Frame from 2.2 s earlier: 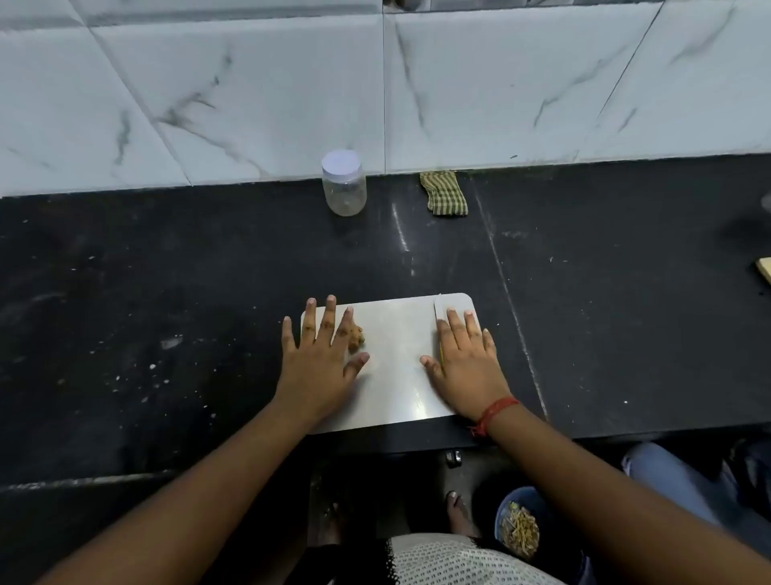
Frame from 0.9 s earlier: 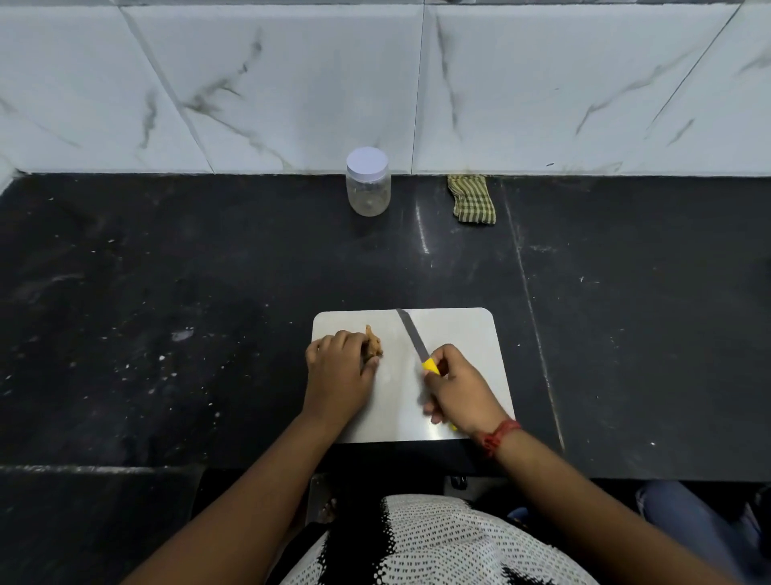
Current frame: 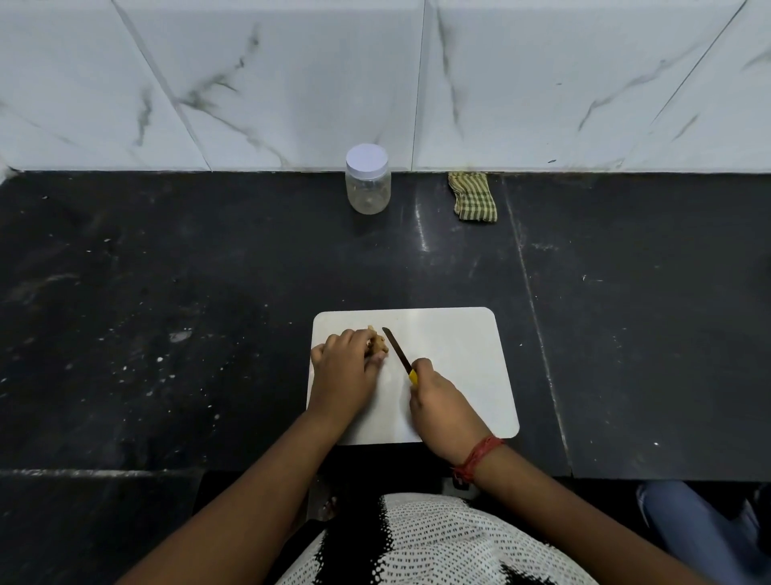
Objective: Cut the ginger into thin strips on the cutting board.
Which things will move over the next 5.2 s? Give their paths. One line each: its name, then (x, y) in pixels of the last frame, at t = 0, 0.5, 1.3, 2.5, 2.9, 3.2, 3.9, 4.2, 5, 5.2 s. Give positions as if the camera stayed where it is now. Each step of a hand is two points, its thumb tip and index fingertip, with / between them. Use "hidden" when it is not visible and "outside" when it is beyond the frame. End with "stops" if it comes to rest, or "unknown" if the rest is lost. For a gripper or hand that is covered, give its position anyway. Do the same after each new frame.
yellow-handled knife: (408, 368) (404, 370) (408, 373) (455, 376) (465, 385) (447, 384) (405, 376) (405, 375) (450, 384) (474, 380)
right hand: (420, 387)/(414, 385) (423, 401)/(412, 390) (438, 407)/(426, 386) (456, 392)/(458, 396) (464, 404)/(468, 415) (451, 402)/(456, 410) (415, 396)/(415, 399) (417, 399)/(413, 400) (458, 413)/(458, 404) (487, 411)/(482, 407)

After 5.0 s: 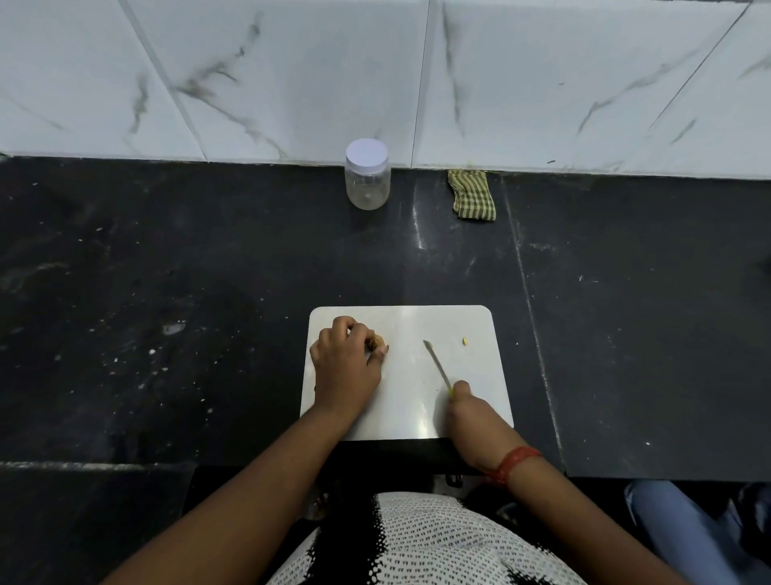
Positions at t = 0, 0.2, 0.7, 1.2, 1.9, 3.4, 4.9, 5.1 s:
yellow-handled knife: (446, 381) (470, 377) (430, 379) (412, 383) (474, 377) (410, 390) (466, 383) (462, 386)
right hand: (454, 411)/(454, 401) (483, 409)/(478, 405) (437, 400)/(442, 404) (420, 400)/(422, 404) (480, 404)/(479, 398) (415, 411)/(419, 417) (477, 408)/(474, 408) (481, 419)/(472, 412)

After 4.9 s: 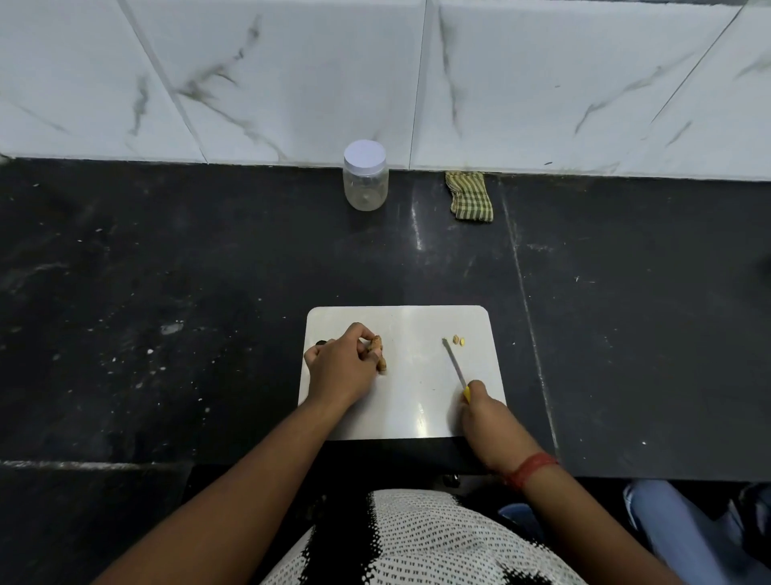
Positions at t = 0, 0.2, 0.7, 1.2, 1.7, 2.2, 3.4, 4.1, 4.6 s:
yellow-handled knife: (463, 382) (459, 385) (446, 387) (407, 386) (401, 386) (421, 385) (417, 378) (404, 383) (404, 382)
right hand: (474, 407)/(471, 407) (477, 419)/(468, 411) (443, 406)/(446, 416) (407, 402)/(413, 411) (411, 413)/(407, 414) (435, 411)/(428, 404) (422, 400)/(420, 392) (416, 405)/(414, 406) (410, 401)/(412, 405)

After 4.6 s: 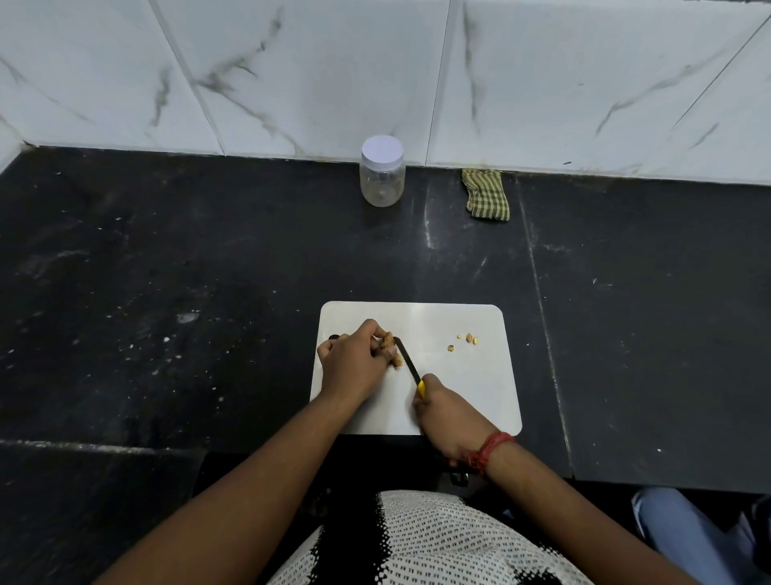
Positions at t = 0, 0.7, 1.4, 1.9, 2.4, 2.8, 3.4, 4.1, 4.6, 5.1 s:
yellow-handled knife: (417, 379) (426, 379) (458, 386) (449, 402) (451, 404) (464, 393) (468, 404) (480, 390) (453, 379) (433, 378)
right hand: (423, 398)/(424, 402) (431, 398)/(431, 402) (479, 423)/(468, 408) (442, 413)/(450, 424) (447, 412)/(459, 425) (460, 407)/(469, 420) (491, 442)/(481, 434) (483, 411)/(488, 416) (452, 395)/(460, 402) (431, 395)/(439, 402)

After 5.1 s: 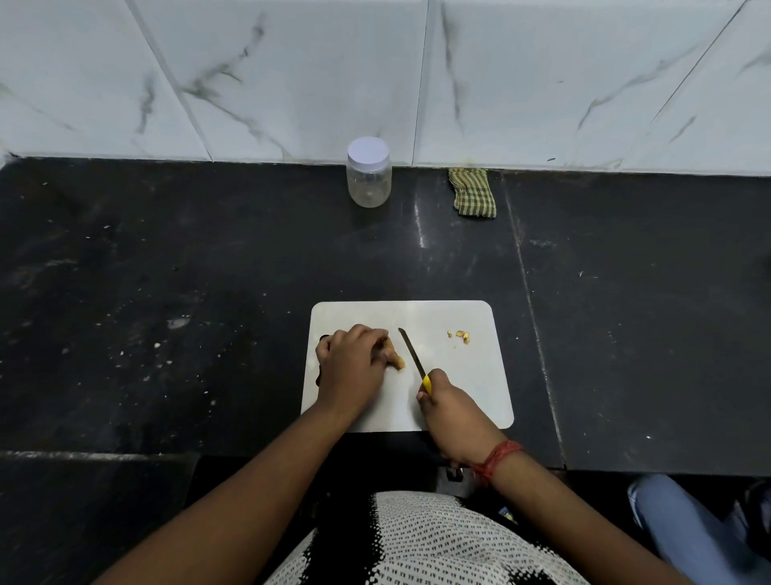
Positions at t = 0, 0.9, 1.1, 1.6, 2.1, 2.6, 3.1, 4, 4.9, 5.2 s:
yellow-handled knife: (423, 374) (405, 364) (406, 365) (402, 361) (404, 366) (405, 372) (415, 393) (423, 379) (404, 359) (403, 359)
left hand: (381, 347)/(384, 330) (384, 340)/(388, 338) (387, 342)/(387, 341) (386, 345)/(387, 346) (384, 342)/(385, 343) (384, 342)/(385, 343) (385, 343)/(384, 343) (381, 331)/(382, 323) stops
right hand: (421, 390)/(429, 397) (420, 394)/(412, 394) (414, 390)/(408, 386) (428, 430)/(430, 425) (417, 355)/(416, 383) (426, 414)/(442, 440) (435, 432)/(426, 433) (428, 400)/(430, 403) (406, 377)/(407, 382) (406, 377)/(406, 380)

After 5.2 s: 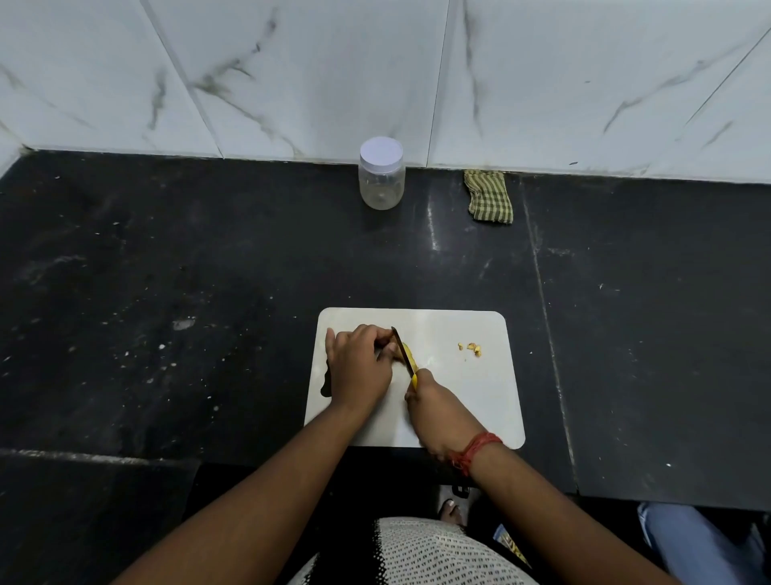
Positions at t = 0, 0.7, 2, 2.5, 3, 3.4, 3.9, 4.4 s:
yellow-handled knife: (411, 372) (411, 374) (415, 384) (421, 392) (425, 393) (415, 376) stops
right hand: (413, 391)/(413, 394) (416, 394)/(413, 393) (430, 416)/(424, 394) (434, 423)/(427, 415) (433, 417)/(430, 415) (417, 398)/(420, 400) stops

